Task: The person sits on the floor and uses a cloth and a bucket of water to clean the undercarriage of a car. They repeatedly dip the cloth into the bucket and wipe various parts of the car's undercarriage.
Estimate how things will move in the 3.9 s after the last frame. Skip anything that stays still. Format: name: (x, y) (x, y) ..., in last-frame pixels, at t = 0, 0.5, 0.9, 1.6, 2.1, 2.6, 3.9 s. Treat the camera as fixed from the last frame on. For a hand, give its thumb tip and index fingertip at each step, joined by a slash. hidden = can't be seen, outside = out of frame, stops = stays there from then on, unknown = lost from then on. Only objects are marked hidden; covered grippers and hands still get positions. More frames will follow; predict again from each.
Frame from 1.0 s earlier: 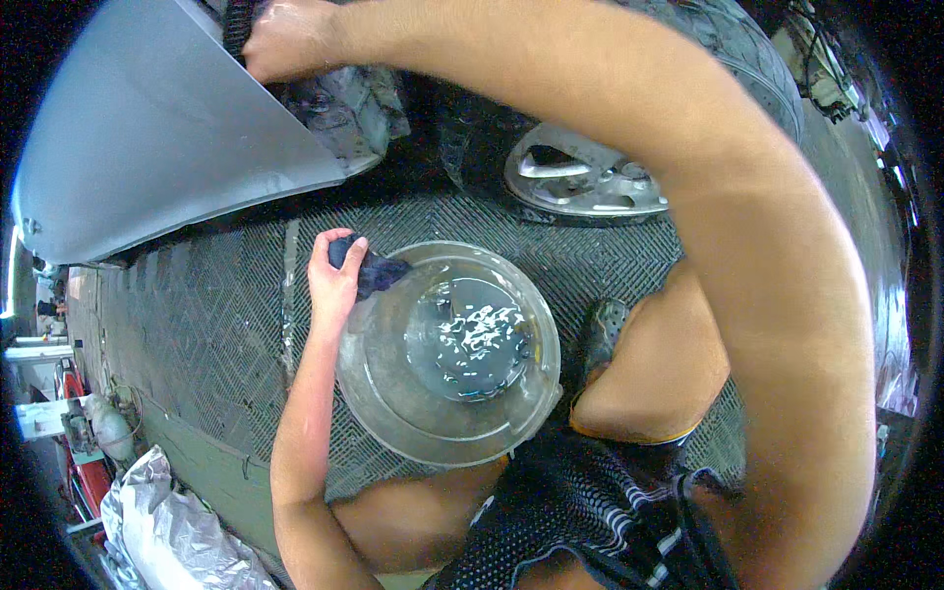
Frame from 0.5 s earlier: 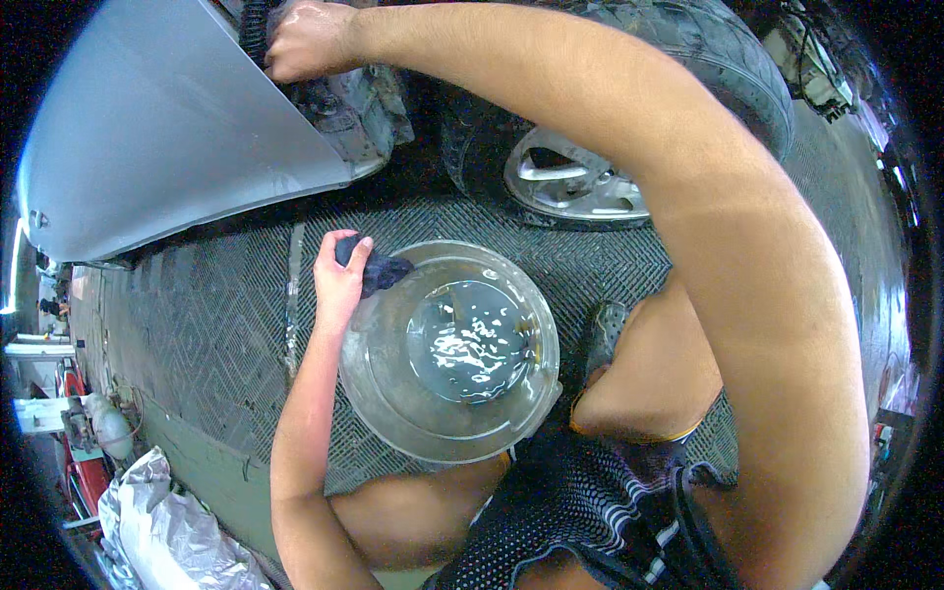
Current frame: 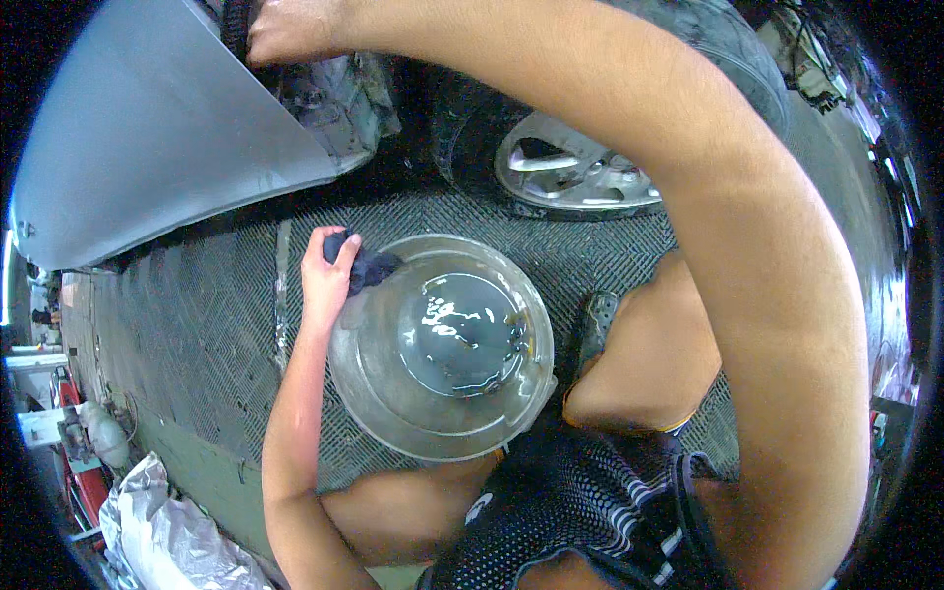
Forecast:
dark blue cloth: (360, 261) (369, 257) (356, 271) (461, 383) outside (392, 279) (363, 263)
left hand: (354, 236)/(342, 233) (365, 231)/(349, 226) (370, 258)/(360, 253) (480, 388)/(476, 363) (323, 2)/outside (408, 281)/(391, 263) (379, 258)/(356, 247)
right hand: (274, 51)/(283, 46) (293, 51)/(296, 45) (381, 134)/(376, 130) (357, 73)/(343, 61) (334, 8)/outside (380, 120)/(372, 105) (316, 7)/(300, 2)

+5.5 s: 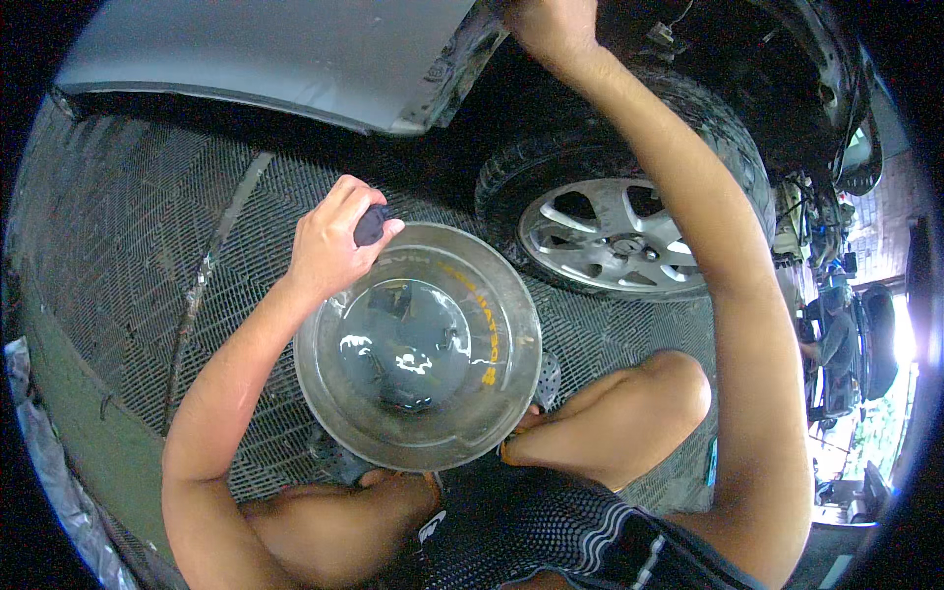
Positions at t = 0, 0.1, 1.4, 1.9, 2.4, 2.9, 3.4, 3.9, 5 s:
dark blue cloth: (370, 224) (378, 222) (368, 223) (368, 226) (367, 222) (355, 231) (348, 232) (345, 228) (334, 219)
black scouring pad: hidden hidden (465, 46) (459, 49) (479, 72) (459, 50) (455, 48) (455, 65) (470, 37)
left hand: (398, 227)/(379, 204) (404, 225)/(385, 202) (393, 219)/(377, 199) (394, 219)/(378, 200) (392, 216)/(376, 199) (371, 216)/(358, 202) (365, 216)/(352, 204) (362, 209)/(349, 198) (356, 212)/(344, 201)
right hand: outside outside (466, 56)/(483, 33) (457, 61)/(473, 37) (466, 62)/(486, 68) (469, 32)/(461, 44) (450, 28)/(454, 53) (454, 46)/(445, 58) (488, 19)/(449, 38)

